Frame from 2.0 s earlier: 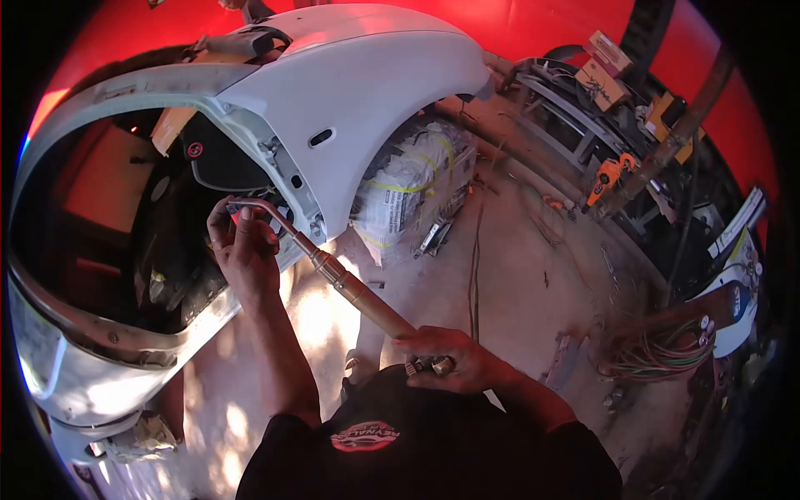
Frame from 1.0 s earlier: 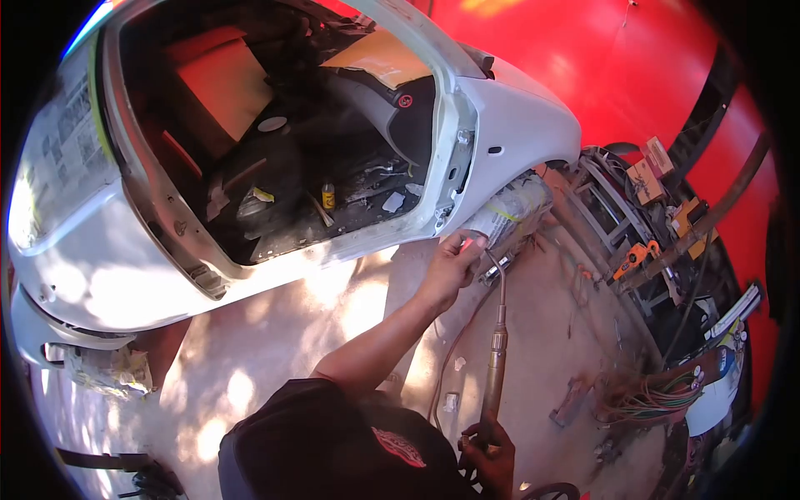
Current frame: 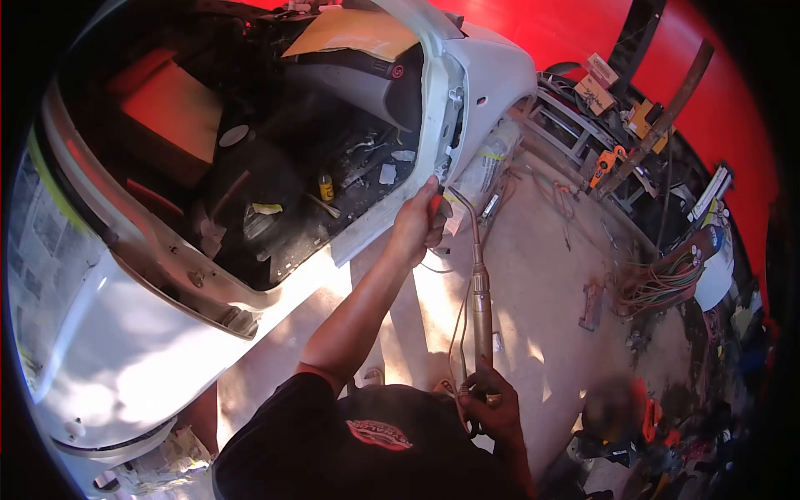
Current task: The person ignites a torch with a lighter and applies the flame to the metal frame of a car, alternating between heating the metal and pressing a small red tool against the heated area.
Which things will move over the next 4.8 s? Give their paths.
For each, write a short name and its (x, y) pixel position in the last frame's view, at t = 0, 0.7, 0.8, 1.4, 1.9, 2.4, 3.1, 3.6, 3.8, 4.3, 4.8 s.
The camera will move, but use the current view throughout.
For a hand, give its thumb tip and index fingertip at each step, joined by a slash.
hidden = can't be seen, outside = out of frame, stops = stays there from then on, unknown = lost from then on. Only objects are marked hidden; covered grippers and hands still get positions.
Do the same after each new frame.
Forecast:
brass gas torch: (481, 300) (458, 215) (465, 199) (498, 96) (440, 62) (439, 53) (433, 49) (439, 53) (437, 49) stops
red lighter: (435, 203) (400, 160) (404, 140) (402, 84) (431, 59) (430, 51) (423, 50) (426, 51) (424, 48) stops
left hand: (425, 175)/(445, 210) (392, 139)/(410, 167) (397, 119)/(414, 148) (412, 81)/(414, 93) (446, 61)/(444, 56) (448, 50)/(427, 36) (440, 50)/(415, 33) (441, 48)/(432, 46) (438, 45)/(429, 42) stops
right hand: (463, 401)/(475, 359) (436, 296)/(450, 261) (444, 278)/(456, 247) (454, 141)/(487, 134) (415, 125)/(430, 96) (449, 94)/(451, 78) (441, 94)/(444, 77) (443, 98)/(449, 79) (442, 94)/(447, 75) stops

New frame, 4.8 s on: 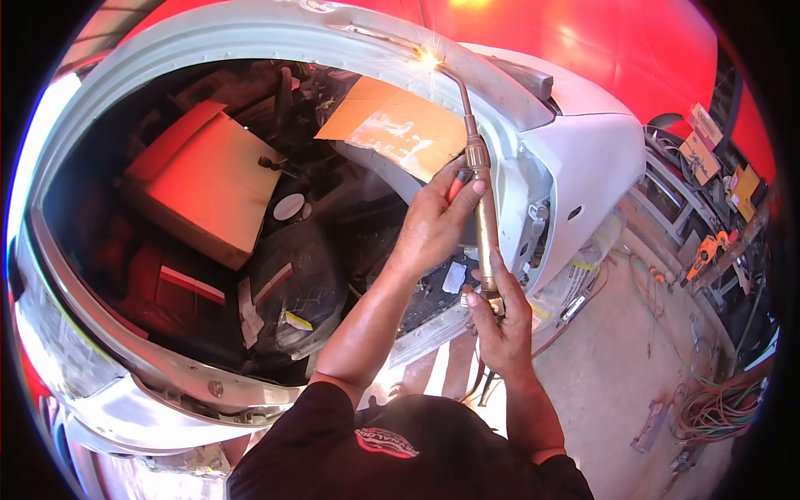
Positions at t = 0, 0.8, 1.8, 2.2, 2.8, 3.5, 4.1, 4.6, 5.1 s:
brass gas torch: (482, 190) (478, 190) (465, 186) (478, 191) (475, 190) (483, 196) (484, 200) (460, 214) (441, 219)
red lighter: (458, 185) (453, 187) (440, 179) (453, 186) (450, 185) (460, 190) (454, 187) (438, 182) (432, 176)
left hand: (483, 185)/(475, 164) (479, 186)/(470, 166) (463, 174)/(464, 169) (478, 186)/(471, 164) (476, 184)/(470, 170) (485, 191)/(476, 169) (478, 182)/(476, 173) (458, 181)/(466, 190) (442, 181)/(452, 184)
right hand: (470, 298)/(492, 250) (463, 301)/(486, 253) (455, 295)/(478, 245) (460, 300)/(484, 254) (459, 299)/(484, 252) (465, 300)/(490, 255) (465, 307)/(489, 261) (413, 312)/(448, 277) (388, 304)/(427, 276)

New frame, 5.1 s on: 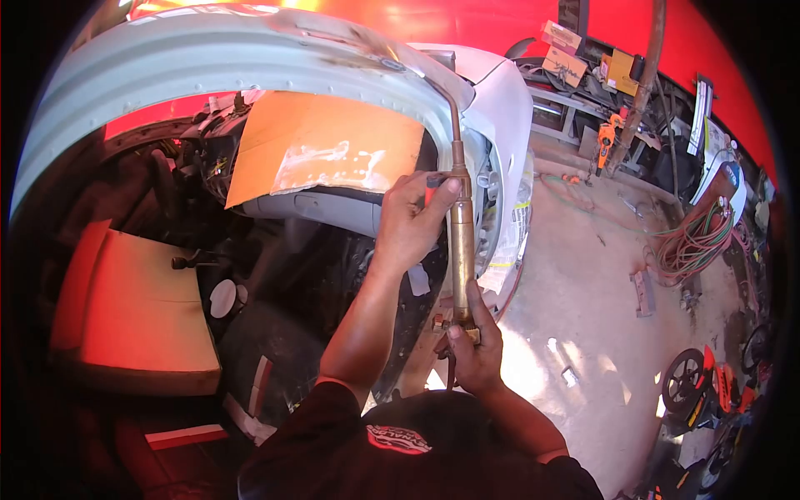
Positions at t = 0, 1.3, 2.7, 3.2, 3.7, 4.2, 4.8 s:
brass gas torch: (461, 221) (458, 203) stops
left hand: (455, 183)/(453, 183) (446, 163)/(446, 171) (443, 161)/(445, 170) unknown
right hand: (449, 331)/(464, 284) (454, 313)/(469, 263) stops

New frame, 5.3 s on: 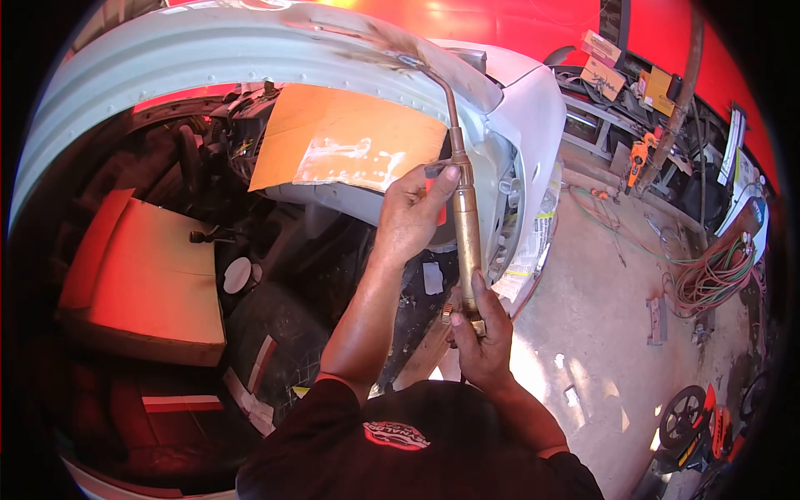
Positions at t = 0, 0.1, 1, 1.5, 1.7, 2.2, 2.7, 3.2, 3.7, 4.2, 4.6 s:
brass gas torch: (465, 211) (466, 211) (506, 233) (535, 233) (524, 231) (520, 224) (474, 210) (468, 208) stops
red lighter: (434, 182) (433, 182) (453, 146) (466, 121) (457, 94) (448, 140) (434, 173) (429, 171) stops
left hand: (455, 169)/(459, 173) (455, 169)/(459, 172) (419, 52)/(454, 68) (453, 78)/(481, 132) (441, 56)/(470, 111) (467, 137)/(468, 160) (464, 169)/(467, 171) (455, 163)/(461, 168) stops
right hand: (452, 321)/(472, 271) (453, 320)/(473, 271) (503, 343)/(515, 292) (521, 345)/(539, 294) (515, 343)/(530, 291) (502, 338)/(524, 286) (464, 325)/(480, 273) (459, 320)/(477, 269) stops

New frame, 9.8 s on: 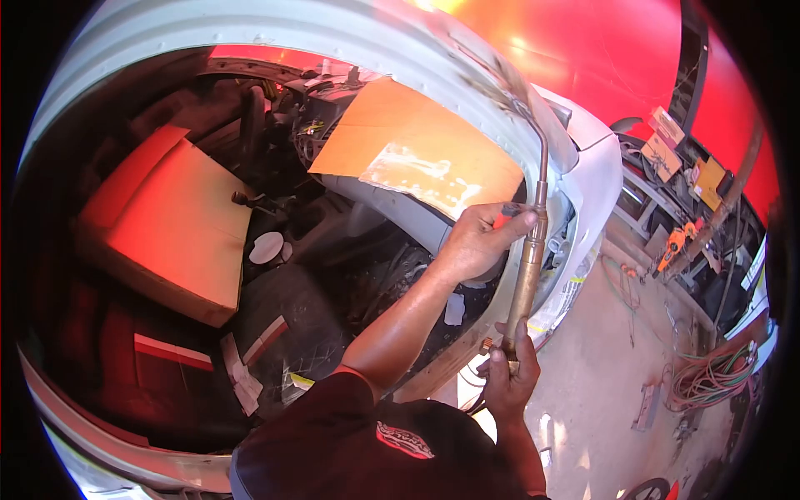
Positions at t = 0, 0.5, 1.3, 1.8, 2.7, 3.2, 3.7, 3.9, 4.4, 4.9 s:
brass gas torch: (532, 254) (533, 254) (533, 255) (554, 267) (605, 293) (579, 282) (570, 280) (572, 280) (549, 271) (528, 265)
red lighter: (505, 215) (505, 215) (506, 217) (484, 155) (624, 149) (600, 114) (588, 113) (585, 118) (517, 224) (499, 223)
left hand: (532, 217)/(533, 224) (531, 218)/(533, 224) (532, 218)/(533, 227) (496, 155)/(502, 159) (626, 119)/(625, 168) (597, 74)/(602, 139) (585, 74)/(596, 138) (582, 85)/(591, 146) (552, 230)/(553, 225) (529, 226)/(530, 224)
right hand: (494, 353)/(516, 318) (485, 357)/(514, 321) (485, 361)/(507, 323) (502, 377)/(531, 337) (532, 392)/(574, 362) (516, 390)/(551, 357) (512, 384)/(545, 352) (513, 383)/(548, 350) (503, 373)/(533, 338) (488, 372)/(513, 326)

